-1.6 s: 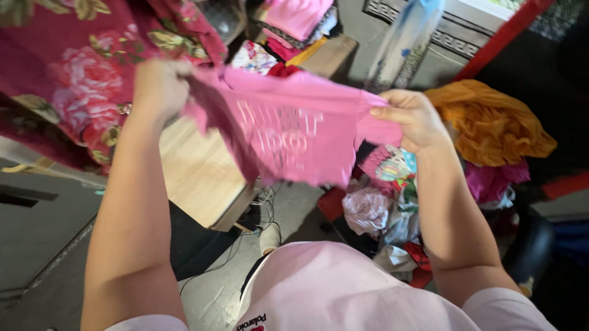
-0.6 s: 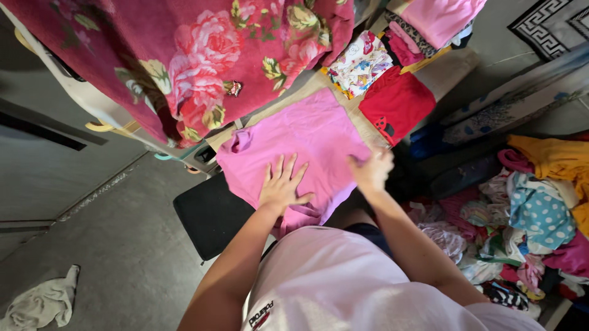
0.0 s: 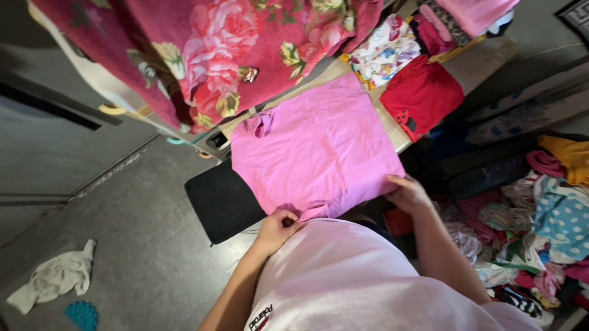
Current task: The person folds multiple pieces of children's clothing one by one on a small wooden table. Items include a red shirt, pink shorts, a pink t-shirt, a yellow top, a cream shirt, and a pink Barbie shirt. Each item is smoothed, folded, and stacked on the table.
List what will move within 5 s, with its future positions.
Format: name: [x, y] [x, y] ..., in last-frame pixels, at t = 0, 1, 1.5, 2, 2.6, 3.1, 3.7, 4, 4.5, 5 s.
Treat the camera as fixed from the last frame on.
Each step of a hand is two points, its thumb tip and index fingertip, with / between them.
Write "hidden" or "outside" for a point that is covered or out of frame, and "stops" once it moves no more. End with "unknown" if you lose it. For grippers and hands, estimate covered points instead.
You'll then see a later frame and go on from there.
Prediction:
pink t-shirt with lettering: [313, 152] [303, 149] [310, 151] [317, 161] [321, 160] [319, 160] [332, 163] [375, 130] [344, 141] [337, 138]
left hand: [305, 224]/[297, 221] [262, 203]/[248, 193] [264, 155]/[239, 137] [264, 174]/[268, 166] [315, 200]/[307, 160] [311, 201]/[305, 164] [320, 201]/[317, 161] [349, 179]/[350, 138] [300, 142]/[307, 139] [346, 175]/[337, 143]
right hand: [390, 176]/[385, 167] [374, 130]/[380, 127] [346, 110]/[341, 99] [326, 107]/[323, 106] [365, 123]/[379, 113] [359, 133]/[379, 131] [387, 125]/[380, 122] [427, 87]/[429, 75] [316, 152]/[315, 128] [360, 146]/[359, 140]

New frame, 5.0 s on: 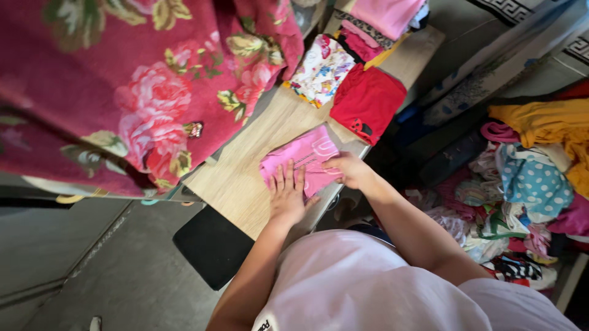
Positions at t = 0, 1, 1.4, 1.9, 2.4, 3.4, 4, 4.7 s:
pink t-shirt with lettering: [302, 161] [377, 83] [380, 87] [403, 91] stops
yellow ruffled top: [548, 129] [548, 129] [548, 129] [548, 129] [548, 129] outside [443, 184] [423, 168]
red and black swivel chair: [515, 188] [515, 188] [515, 188] [507, 193] [530, 209] outside stops
left hand: [319, 196]/[301, 167] [336, 100]/[332, 92] [348, 129]/[353, 101] [362, 159]/[347, 129] [366, 210]/[360, 188] [461, 177]/[475, 184] [538, 187]/[567, 155] [458, 156]/[456, 146]
right hand: [323, 164]/[322, 157] [360, 137]/[351, 113] [357, 154]/[352, 130] [407, 227]/[406, 214] [413, 246]/[414, 237] outside [530, 227]/[539, 198] [515, 181]/[503, 164]

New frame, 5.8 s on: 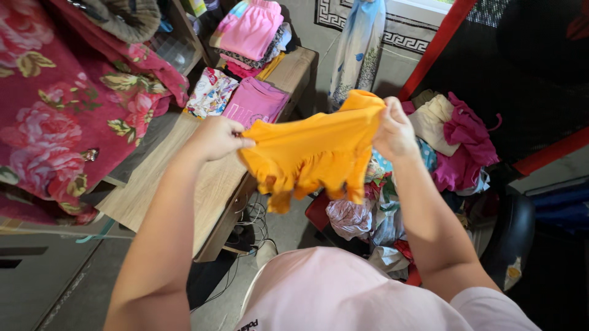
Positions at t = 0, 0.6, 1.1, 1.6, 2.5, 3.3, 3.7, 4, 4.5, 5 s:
yellow ruffled top: [313, 152] [276, 171] [295, 156] [267, 69] [225, 182] [225, 184] [234, 189] [237, 184] [226, 188] [225, 187]
left hand: [251, 146]/[243, 139] [301, 123]/[302, 119] [220, 112]/[218, 108] [68, 14]/[78, 23] [145, 198]/[126, 196] [152, 246]/[154, 238] [139, 228]/[131, 227] [132, 230]/[129, 235] [173, 233]/[154, 212] [164, 233]/[159, 228]
right hand: [385, 110]/[385, 110] [301, 156]/[293, 133] [346, 126]/[337, 128] [281, 84]/[274, 82] [204, 125]/[193, 122] [241, 135]/[229, 132] [198, 150]/[199, 143] [151, 188]/[157, 181] [235, 177]/[236, 174] [225, 177]/[223, 160]

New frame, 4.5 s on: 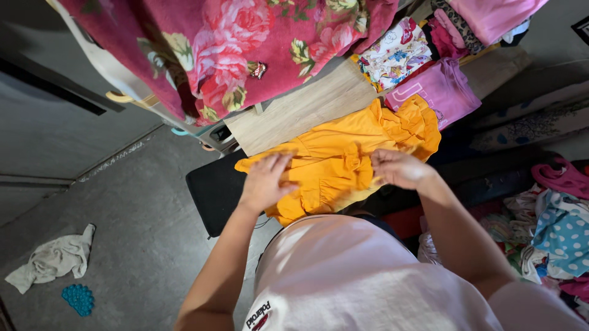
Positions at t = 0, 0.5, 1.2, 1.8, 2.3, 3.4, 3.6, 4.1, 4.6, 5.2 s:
yellow ruffled top: [339, 158] [343, 159] [345, 159] [346, 162] [343, 163] [354, 151] [354, 152] [348, 156] [349, 150] [352, 149]
left hand: [293, 187]/[288, 157] [283, 181]/[283, 174] [311, 170]/[308, 147] [286, 188]/[256, 168] [279, 210]/[289, 210] [266, 176]/[256, 165] [279, 172]/[265, 157] [284, 174]/[281, 165] [280, 175]/[274, 170] [341, 183]/[342, 155]
right hand: [376, 167]/[372, 161] [376, 167]/[385, 148] [360, 151]/[370, 138] [417, 180]/[412, 183] [379, 189]/[362, 185] [359, 159]/[370, 150] [312, 204]/[322, 193] [361, 106]/[362, 105] [362, 106]/[357, 101] [348, 168]/[351, 147]

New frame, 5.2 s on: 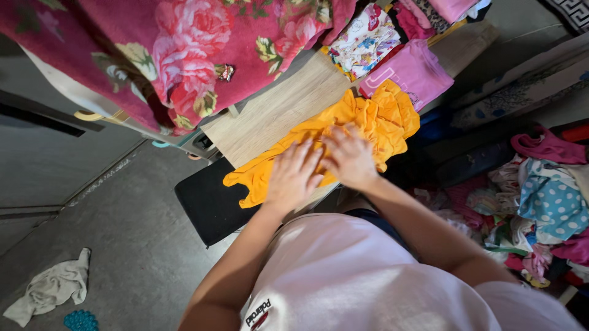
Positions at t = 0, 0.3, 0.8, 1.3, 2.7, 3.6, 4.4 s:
yellow ruffled top: [327, 143] [325, 145] [324, 145] [322, 138] [275, 155] [317, 120] [317, 130]
left hand: [320, 177]/[316, 150] [314, 173]/[306, 144] [346, 155]/[330, 129] [355, 123]/[342, 111] [307, 180]/[297, 158] [279, 141]/[278, 140] [302, 122]/[268, 109]
right hand: [326, 162]/[326, 141] [356, 157]/[357, 150] [376, 143]/[367, 133] [369, 136]/[367, 112] [335, 137]/[345, 125] [292, 194]/[289, 166] [356, 144]/[359, 143]

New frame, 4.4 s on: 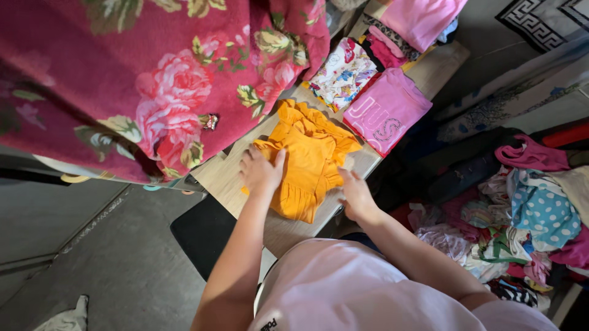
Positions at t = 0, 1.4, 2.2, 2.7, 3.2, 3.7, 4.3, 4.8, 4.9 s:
yellow ruffled top: [302, 158] [304, 161] [307, 141] stops
stack of folded clothes topped by pink shorts: [414, 24] [414, 24] [414, 24] outside [423, 3] outside [357, 87] [299, 138] [300, 138]
left hand: [287, 153]/[252, 143] [318, 170]/[305, 139] [270, 166]/[228, 164] [307, 125]/[285, 118] outside outside [401, 109]/[380, 39] [331, 150]/[304, 107] [333, 150]/[305, 105]
right hand: [342, 168]/[345, 166] [315, 169]/[324, 148] [431, 70]/[417, 72] [455, 6]/[423, 27] [467, 9]/[423, 23] outside [415, 82]/[375, 64] [344, 133]/[312, 128] [349, 135]/[316, 128]

